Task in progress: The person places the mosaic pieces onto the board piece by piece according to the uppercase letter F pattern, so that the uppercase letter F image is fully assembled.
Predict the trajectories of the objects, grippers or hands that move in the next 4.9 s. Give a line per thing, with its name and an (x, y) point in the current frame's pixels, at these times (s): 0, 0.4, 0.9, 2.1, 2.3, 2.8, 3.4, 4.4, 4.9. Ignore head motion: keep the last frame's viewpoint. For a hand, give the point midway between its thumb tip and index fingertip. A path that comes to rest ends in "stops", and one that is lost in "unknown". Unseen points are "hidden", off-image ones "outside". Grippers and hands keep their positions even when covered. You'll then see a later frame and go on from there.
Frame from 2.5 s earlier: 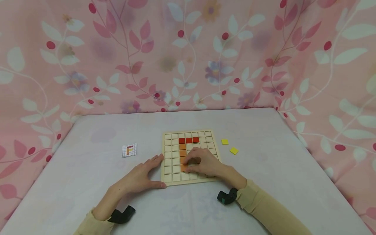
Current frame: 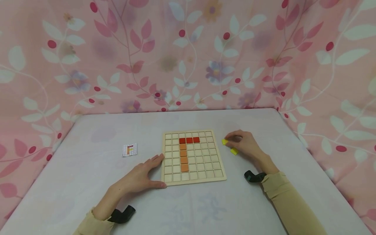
yellow square mosaic tile: (225, 142) (225, 141) (226, 141) (196, 148) (192, 150) stops
right hand: (225, 141) (225, 142) (226, 142) (196, 149) (192, 151) (190, 153) (190, 153) (191, 153) (212, 143)

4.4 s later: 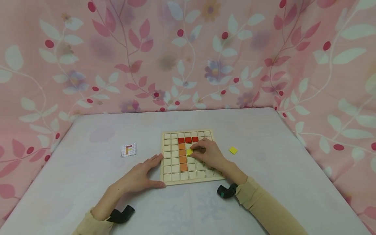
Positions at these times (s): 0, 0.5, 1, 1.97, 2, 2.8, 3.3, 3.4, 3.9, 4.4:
yellow square mosaic tile: (233, 150) (233, 150) (233, 150) (232, 149) (231, 149) (230, 148) (228, 146) (225, 147) (209, 151) (198, 150)
right hand: (190, 152) (211, 143) (228, 144) (233, 148) (233, 148) (231, 148) (229, 147) (227, 147) (210, 150) (198, 150)

